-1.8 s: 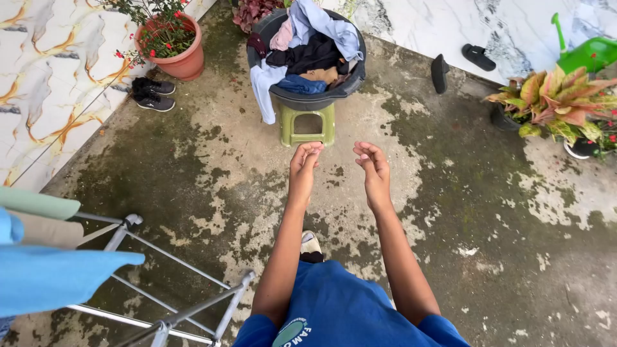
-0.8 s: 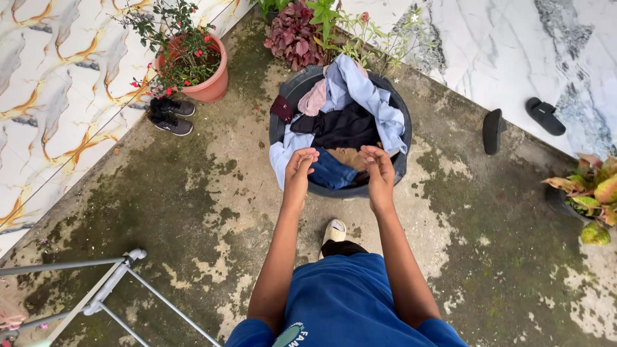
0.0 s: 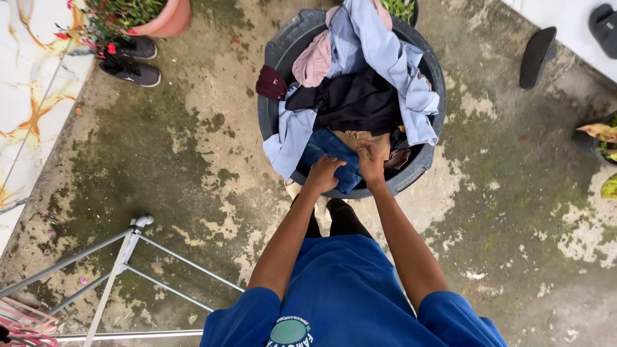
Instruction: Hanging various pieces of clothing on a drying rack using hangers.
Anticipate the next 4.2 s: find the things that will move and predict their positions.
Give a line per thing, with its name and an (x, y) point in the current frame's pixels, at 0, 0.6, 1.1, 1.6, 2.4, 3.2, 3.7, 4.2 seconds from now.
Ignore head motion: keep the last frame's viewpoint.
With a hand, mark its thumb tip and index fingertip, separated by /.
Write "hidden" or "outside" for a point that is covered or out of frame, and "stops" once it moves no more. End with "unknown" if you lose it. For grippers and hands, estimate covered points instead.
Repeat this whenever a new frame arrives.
blue denim jeans: (334, 157) (333, 154) (326, 154) (326, 168) (334, 183) (334, 206) (335, 211) (329, 207)
left hand: (333, 179)/(344, 162) (323, 158)/(324, 149) (296, 139)/(303, 133) (306, 161)/(272, 130) (280, 169)/(285, 155) (271, 179)/(265, 167) (297, 217)/(280, 184) (267, 201)/(262, 190)
right hand: (360, 148)/(360, 141) (364, 151)/(364, 146) (351, 159)/(348, 156) (368, 137)/(360, 141) (363, 150)/(365, 144) (383, 156)/(386, 146) (385, 146)/(388, 141) (366, 148)/(370, 145)

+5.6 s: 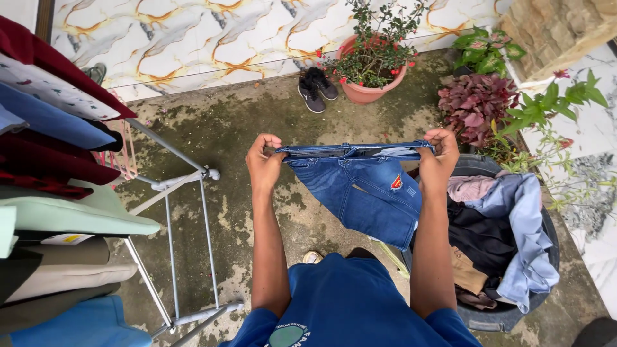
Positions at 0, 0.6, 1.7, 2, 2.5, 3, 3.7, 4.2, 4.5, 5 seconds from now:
blue denim jeans: (362, 188) (335, 121) (273, 27) (245, 5) outside outside outside (74, 22) (92, 29) (122, 43)
pale pink plastic hanger: hidden hidden hidden hidden hidden hidden hidden hidden (71, 57) (128, 85)
left hand: (282, 154)/(279, 143) (263, 104)/(258, 94) (229, 31)/(219, 25) (197, 12)/(186, 6) (165, 0)/outside outside outside (61, 38)/(59, 38) (93, 45)/(90, 48) (136, 48)/(132, 53)
right hand: (420, 148)/(428, 134) (383, 94)/(388, 79) outside outside outside outside outside (27, 7)/(30, 18) (54, 51)/(63, 56) (123, 76)/(132, 87)

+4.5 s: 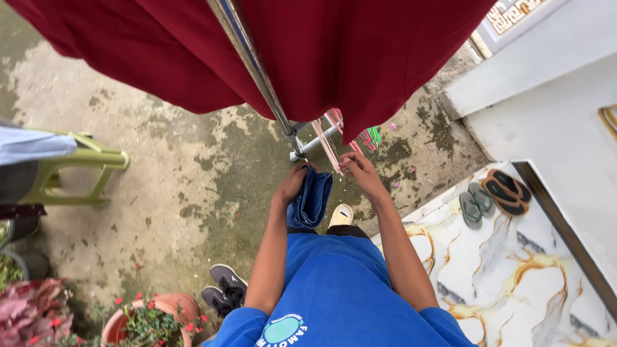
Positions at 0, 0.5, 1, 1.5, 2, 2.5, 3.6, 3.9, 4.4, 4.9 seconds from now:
blue denim jeans: (310, 199) (289, 184) (295, 171) (297, 168) (296, 163) (300, 146) (288, 127) (280, 126) (265, 130) (260, 119)
pale pink plastic hanger: (326, 147) (303, 143) (328, 132) (334, 129) (335, 127) (345, 128) (330, 93) (340, 82) (315, 104) (308, 103)
left hand: (308, 170)/(316, 173) (271, 169)/(279, 167) (281, 152)/(290, 152) (285, 149)/(293, 148) (284, 144)/(292, 143) (282, 132)/(291, 130) (275, 104)/(276, 101) (273, 103)/(277, 96) (235, 89)/(240, 89) (233, 87)/(239, 86)
right hand: (346, 159)/(341, 157) (309, 159)/(309, 153) (327, 153)/(336, 140) (333, 148)/(333, 142) (338, 150)/(336, 149) (347, 157)/(348, 151) (355, 115)/(352, 114) (377, 102)/(370, 110) (345, 103)/(351, 114) (340, 103)/(344, 115)

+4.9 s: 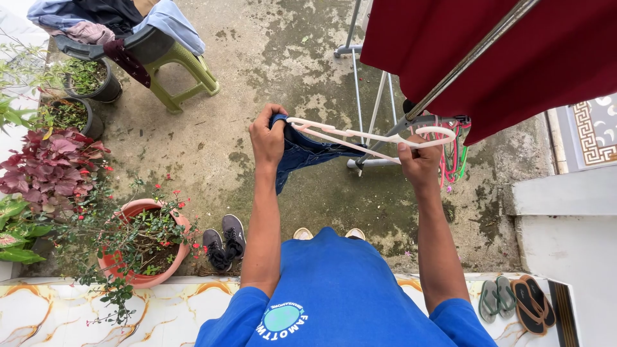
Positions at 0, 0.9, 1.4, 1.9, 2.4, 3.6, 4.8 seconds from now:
blue denim jeans: (306, 154) (311, 150) (311, 146) (312, 150) (313, 153) (320, 149) (334, 151)
pale pink plastic hanger: (364, 140) (364, 140) (369, 139) (368, 137) (363, 143) (365, 138) (378, 108)
left hand: (278, 118)/(285, 116) (281, 120)/(283, 117) (287, 118)/(284, 114) (283, 119)/(284, 115) (280, 120)/(286, 115) (299, 122)/(297, 110) (306, 112)/(306, 107)
right hand: (402, 142)/(403, 154) (401, 144)/(404, 159) (406, 143)/(407, 157) (405, 146)/(408, 159) (401, 149)/(403, 159) (399, 149)/(402, 158) (408, 143)/(426, 146)

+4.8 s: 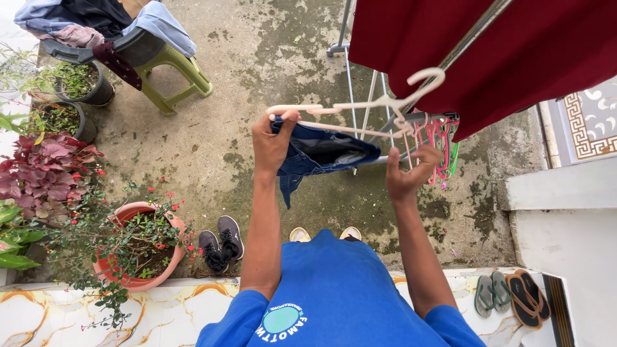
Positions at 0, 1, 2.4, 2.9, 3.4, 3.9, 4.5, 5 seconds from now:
blue denim jeans: (323, 154) (323, 152) (308, 151) (307, 147) (319, 154) stops
pale pink plastic hanger: (366, 113) (347, 93) (374, 131) (399, 117) (389, 124) (350, 128) (351, 129) (391, 82)
left hand: (296, 115)/(296, 111) (264, 115)/(271, 117) (254, 113)/(290, 125) (241, 102)/(281, 112) (262, 108)/(296, 121) (249, 107)/(288, 122) (235, 113)/(268, 123) (276, 104)/(298, 123)
right hand: (396, 148)/(414, 151) (388, 130)/(385, 124) (406, 132)/(415, 131) (446, 122)/(437, 129) (422, 119)/(407, 128) (387, 128)/(376, 136) (383, 139)/(380, 145) (433, 124)/(434, 108)

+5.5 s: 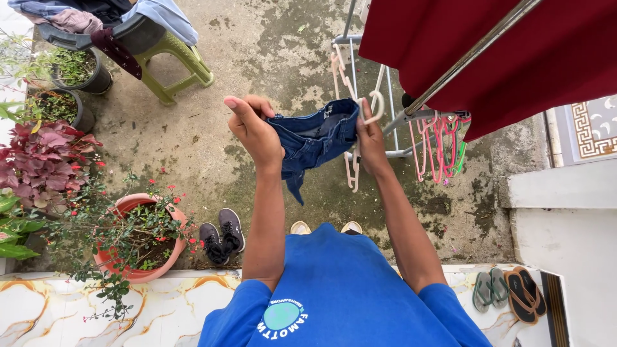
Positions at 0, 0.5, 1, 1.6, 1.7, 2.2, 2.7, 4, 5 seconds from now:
blue denim jeans: (313, 140) (336, 123) (344, 129) (324, 127) (324, 128) (342, 115) (334, 100) (281, 78) (324, 97)
pale pink plastic hanger: (355, 111) (397, 73) (397, 65) (356, 67) (357, 66) (396, 72) (385, 78) (304, 148) (352, 102)
left hand: (228, 103)/(269, 118) (292, 138)/(272, 108) (277, 132)/(286, 122) (325, 96)/(322, 97) (314, 80)/(324, 77) (327, 138)/(327, 115) (315, 96)/(303, 87) (297, 62)/(279, 46) (337, 132)/(330, 120)
right hand: (362, 119)/(365, 100) (389, 91)/(412, 59) (408, 87)/(420, 52) (361, 98)/(369, 59) (360, 98)/(371, 59) (387, 84)/(410, 51) (398, 84)/(407, 53) (318, 164)/(306, 150) (365, 98)/(361, 85)

